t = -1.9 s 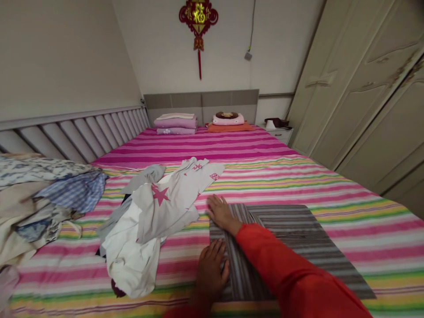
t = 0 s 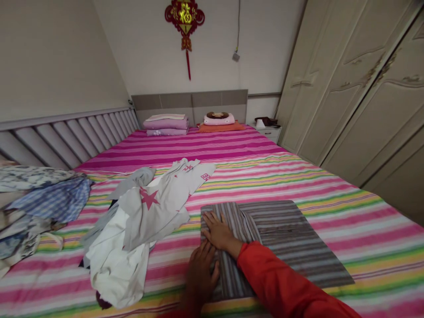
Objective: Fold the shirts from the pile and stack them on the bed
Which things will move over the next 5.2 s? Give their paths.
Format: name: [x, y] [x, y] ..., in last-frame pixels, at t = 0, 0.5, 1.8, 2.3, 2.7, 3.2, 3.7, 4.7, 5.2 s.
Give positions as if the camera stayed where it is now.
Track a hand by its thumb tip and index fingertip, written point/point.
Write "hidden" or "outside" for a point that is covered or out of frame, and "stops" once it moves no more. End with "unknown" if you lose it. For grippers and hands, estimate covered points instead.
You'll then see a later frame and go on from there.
dark gray striped shirt: [266, 242] [266, 242] [253, 239] [259, 238] [245, 243] [233, 245] [236, 247] [231, 243] [231, 244]
left hand: [212, 261]/[216, 245] [213, 260]/[216, 244] [242, 253]/[240, 237] [262, 244]/[257, 229] [265, 252]/[259, 234] [227, 269]/[227, 252] [227, 229]/[224, 229] [207, 231]/[205, 228] [226, 237]/[224, 224]
right hand: [200, 228]/[200, 215] [204, 219]/[206, 209] [299, 225]/[307, 233] [298, 217]/[296, 220] [247, 205]/[240, 204] [227, 239]/[222, 235] [226, 299]/[221, 261] [220, 300]/[216, 295] [237, 244]/[237, 226]

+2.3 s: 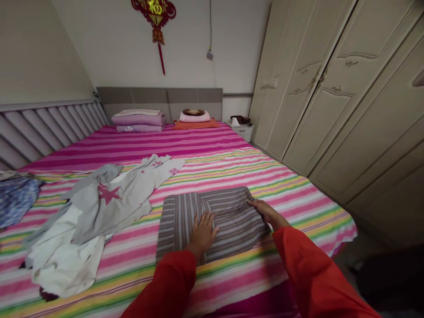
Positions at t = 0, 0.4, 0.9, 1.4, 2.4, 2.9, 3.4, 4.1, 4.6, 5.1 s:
dark gray striped shirt: [212, 221] [193, 223] [188, 229] [190, 229] [188, 227] stops
left hand: [216, 226]/[214, 214] [217, 232]/[216, 218] [183, 250]/[186, 236] [182, 215]/[182, 216] [167, 220]/[166, 218] [186, 224]/[186, 213] [211, 219]/[214, 211] [203, 194]/[204, 188] [214, 239]/[218, 225] [221, 280]/[225, 274]
right hand: [244, 200]/[243, 203] [198, 192]/[195, 192] [180, 223]/[180, 222] [178, 274]/[177, 244] [172, 276]/[169, 272] [194, 228]/[196, 213] [200, 239]/[200, 224] [202, 235]/[200, 222] [202, 215]/[198, 212] [202, 221]/[198, 213]

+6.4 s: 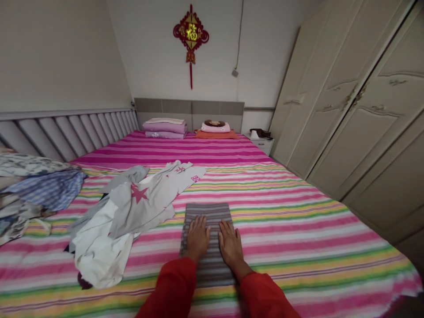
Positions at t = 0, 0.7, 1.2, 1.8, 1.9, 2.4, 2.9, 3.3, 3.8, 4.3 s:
left hand: [208, 226]/[206, 217] [215, 216]/[213, 208] [193, 211]/[190, 203] [192, 212]/[190, 204] [192, 212]/[190, 204] [189, 210]/[187, 204] [205, 229]/[205, 219] [185, 233]/[185, 222] [199, 256]/[201, 240] [167, 240]/[166, 232]
right hand: [220, 232]/[218, 222] [221, 233]/[218, 222] [220, 232]/[218, 222] [205, 212]/[205, 204] [214, 209]/[215, 202] [240, 216]/[238, 213] [221, 230]/[219, 220] [236, 236]/[235, 227] [219, 258]/[217, 241] [228, 233]/[228, 233]

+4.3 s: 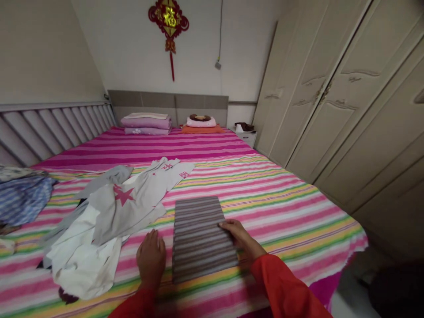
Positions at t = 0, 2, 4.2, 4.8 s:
dark gray striped shirt: [202, 236] [286, 209] stops
light gray T-shirt with pink stars: [139, 195] [139, 195] [193, 238] [202, 247]
left hand: [158, 239]/[156, 231] [158, 239]/[155, 232] outside [167, 235]/[169, 237]
right hand: [219, 223]/[218, 224] [263, 209]/[262, 201] [188, 269]/[181, 259] [248, 243]/[242, 240]

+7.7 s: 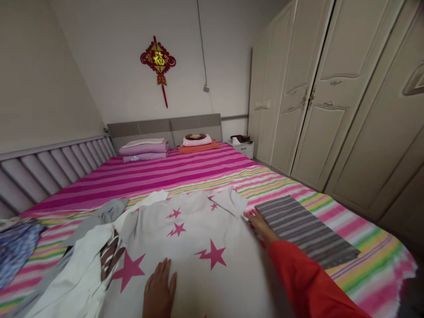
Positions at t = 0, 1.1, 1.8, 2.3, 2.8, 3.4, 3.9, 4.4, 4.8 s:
right hand: [243, 211]/[246, 208] [213, 208]/[209, 202] [225, 202]/[226, 192] [201, 209]/[200, 203] [201, 228]/[200, 217] [242, 228]/[240, 220] [246, 252]/[247, 240] [246, 251]/[246, 240] [242, 252]/[242, 241]

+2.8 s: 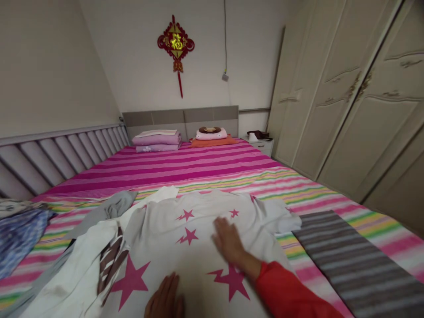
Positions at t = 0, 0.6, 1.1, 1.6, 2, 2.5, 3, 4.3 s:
light gray T-shirt with pink stars: [199, 261] [199, 261] [199, 261] [199, 261] [199, 261] [199, 261] [199, 261] [190, 281]
right hand: [215, 238]/[214, 223] [266, 246]/[263, 233] [274, 280]/[272, 261] [274, 280]/[272, 262] [270, 281]/[267, 264] outside/[254, 292] outside/[263, 310] outside

